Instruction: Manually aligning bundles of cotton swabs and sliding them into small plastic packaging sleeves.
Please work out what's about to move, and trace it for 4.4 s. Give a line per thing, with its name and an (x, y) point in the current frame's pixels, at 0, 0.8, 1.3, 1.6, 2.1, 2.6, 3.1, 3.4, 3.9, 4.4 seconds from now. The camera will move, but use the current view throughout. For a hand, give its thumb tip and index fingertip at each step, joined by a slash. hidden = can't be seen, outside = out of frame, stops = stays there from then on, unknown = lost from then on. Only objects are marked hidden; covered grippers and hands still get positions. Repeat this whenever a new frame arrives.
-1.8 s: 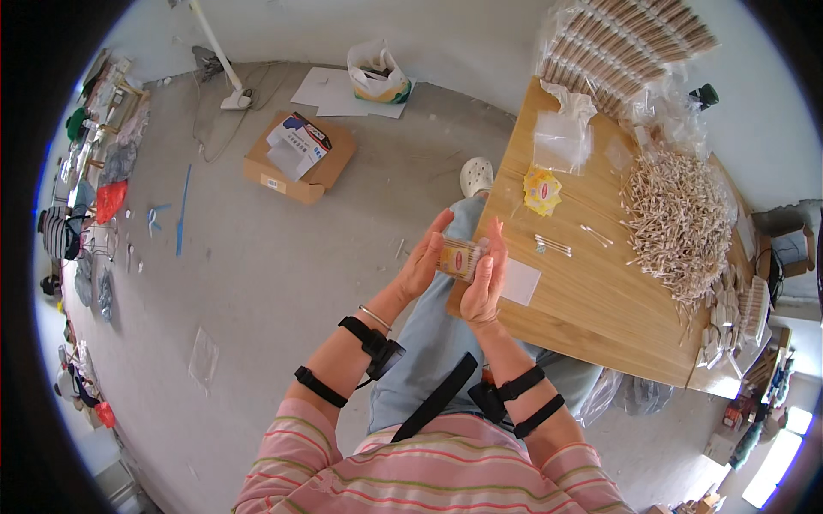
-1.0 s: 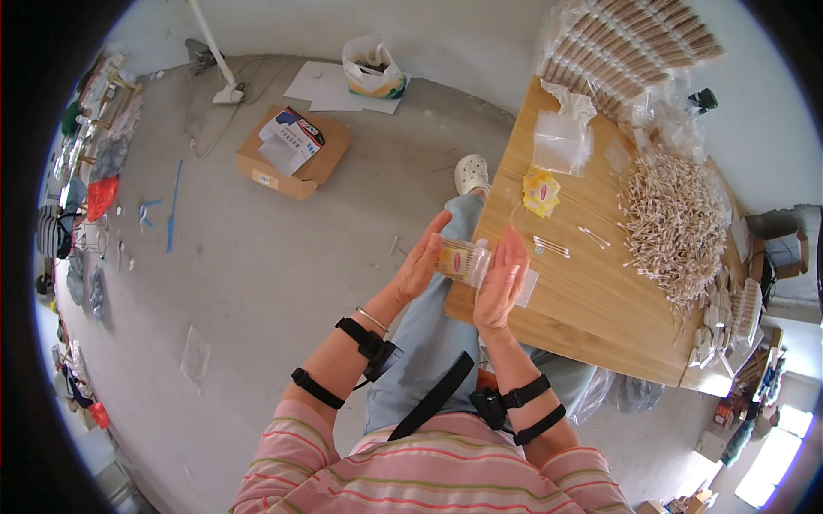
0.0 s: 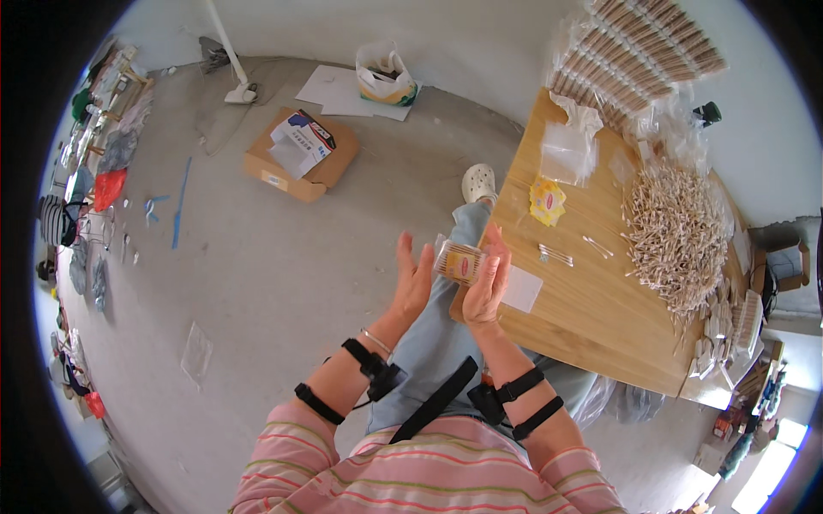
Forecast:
left hand: (435, 249)/(425, 234) (471, 254)/(468, 256) (464, 259)/(460, 255) (465, 254)/(464, 253) (464, 259)/(463, 260) (457, 258)/(454, 252) (468, 245)/(464, 245) (470, 260)/(456, 246) (458, 259)/(451, 251) (463, 233)/(465, 244)
right hand: (491, 257)/(497, 228) (481, 250)/(487, 227) (479, 248)/(481, 230) (477, 247)/(481, 230) (477, 246)/(479, 230) (473, 246)/(481, 229) (478, 246)/(482, 229) (471, 247)/(480, 229) (475, 246)/(480, 229) (479, 250)/(485, 227)

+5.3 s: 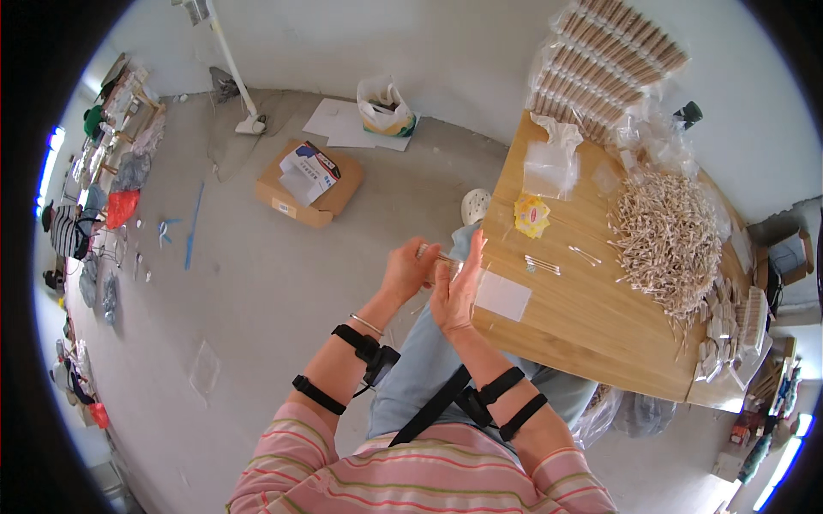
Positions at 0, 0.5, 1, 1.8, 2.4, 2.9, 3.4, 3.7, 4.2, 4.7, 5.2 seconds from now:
clear sleeve of cotton swabs with yellow label: (444, 267) (431, 272) (524, 324) (542, 369) (530, 383) (526, 378) (523, 371) (518, 365) (516, 357) (514, 356) (499, 330)
left hand: (438, 245)/(431, 253) (425, 254)/(418, 258) (525, 314)/(522, 309) (547, 392)/(557, 379) (532, 401)/(541, 386) (531, 392)/(536, 378) (530, 393)/(534, 380) (521, 381)/(528, 363) (518, 363)/(526, 340) (521, 365)/(527, 339) (505, 350)/(510, 337)
right hand: (445, 265)/(480, 234) (500, 240)/(467, 234) (575, 294)/(549, 298) (588, 370)/(567, 352) (551, 377)/(553, 376) (545, 376)/(547, 373) (540, 361)/(544, 357) (538, 368)/(543, 364) (535, 360)/(540, 356) (533, 353)/(536, 348) (585, 290)/(582, 290)

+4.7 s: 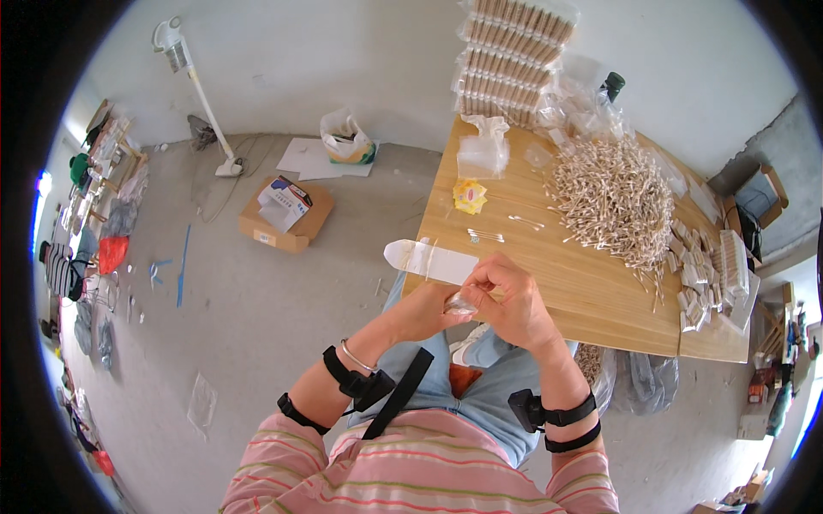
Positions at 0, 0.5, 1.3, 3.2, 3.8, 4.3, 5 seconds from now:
clear sleeve of cotton swabs with yellow label: (459, 305) (451, 296) (452, 289) (481, 315) (474, 308) (477, 310) (481, 315)
single wooden cotton swab: hidden (517, 267) hidden (540, 268) stops
single wooden cotton swab: (525, 222) (525, 222) (541, 274) hidden hidden hidden hidden
left hand: (472, 319)/(475, 295) (459, 313)/(464, 302) (461, 302)/(466, 285) (463, 314)/(463, 306) (465, 315)/(475, 292) (472, 321)/(482, 298) (490, 341)/(496, 321)
right hand: (469, 291)/(471, 286) (533, 254)/(532, 256) (519, 263)/(519, 262) (499, 333)/(500, 328) (497, 322)/(498, 306) (488, 324)/(489, 305) (495, 328)/(496, 278)

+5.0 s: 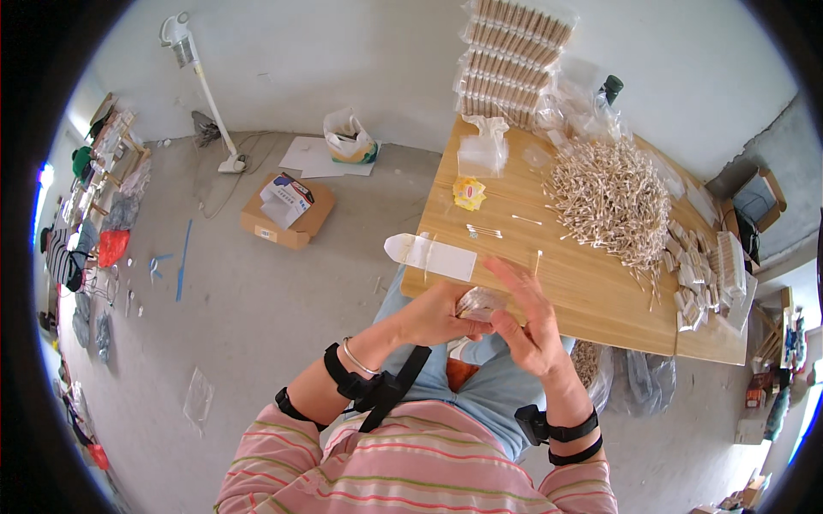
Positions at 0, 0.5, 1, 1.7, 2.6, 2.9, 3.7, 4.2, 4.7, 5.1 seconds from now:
clear sleeve of cotton swabs with yellow label: (478, 305) (476, 299) (469, 293) (471, 298) (475, 288) stops
left hand: (487, 330)/(493, 311) (489, 329)/(500, 308) (489, 319)/(497, 295) (484, 321)/(488, 299) (485, 306)/(488, 290) (476, 287)/(478, 268) (475, 289)/(476, 284) (476, 284)/(477, 284) (474, 290)/(475, 277) (474, 290)/(472, 277)
right hand: (491, 315)/(493, 266) (480, 313)/(481, 270) (485, 301)/(488, 288) (492, 307)/(497, 302) (488, 291)/(489, 279) (488, 281)/(489, 274) (483, 292)/(485, 284) (487, 285)/(488, 286) (487, 291)/(491, 283) (482, 292)/(488, 278)

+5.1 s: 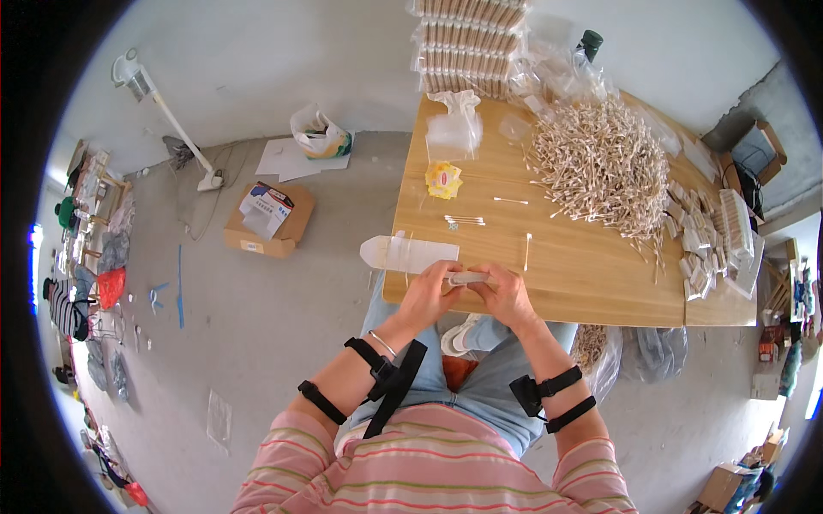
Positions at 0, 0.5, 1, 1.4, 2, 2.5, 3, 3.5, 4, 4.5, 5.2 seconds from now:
left hand: (462, 286)/(457, 273) (457, 286)/(459, 269) (462, 282)/(461, 271) (464, 282)/(464, 267) (466, 280)/(465, 267) (457, 275)/(462, 273) (459, 275)/(468, 272) (466, 274)/(468, 261) (459, 280)/(468, 270) (462, 272)/(465, 259) (460, 268)/(458, 261)
right hand: (470, 287)/(475, 271) (468, 282)/(475, 269) (471, 285)/(472, 267) (474, 280)/(474, 267) (473, 281)/(474, 265) (484, 276)/(479, 271) (490, 279)/(485, 270) (484, 277)/(480, 266) (482, 282)/(478, 269) (482, 276)/(476, 262) (477, 269)/(478, 262)

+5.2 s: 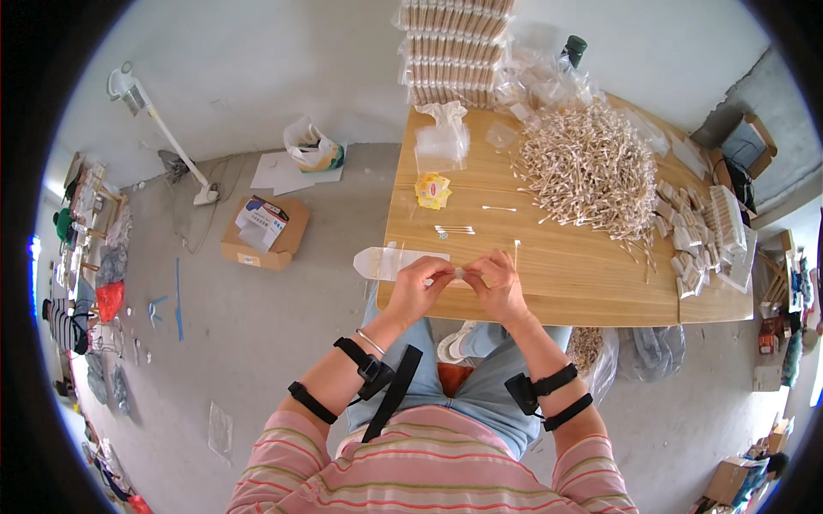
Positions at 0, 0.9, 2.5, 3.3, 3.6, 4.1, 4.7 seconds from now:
clear sleeve of cotton swabs with yellow label: (458, 274) (459, 277) (465, 275) (462, 270) (461, 273) (483, 281) (495, 312)
left hand: (451, 276)/(449, 270) (447, 279)/(445, 272) (460, 276)/(457, 270) (459, 259)/(460, 265) (464, 273)/(461, 264) (460, 268)/(463, 253) (484, 317)/(488, 300)
right hand: (469, 277)/(468, 269) (471, 279)/(473, 275) (472, 276)/(475, 271) (469, 259)/(470, 261) (473, 270)/(475, 267) (487, 258)/(484, 255) (490, 280)/(484, 277)

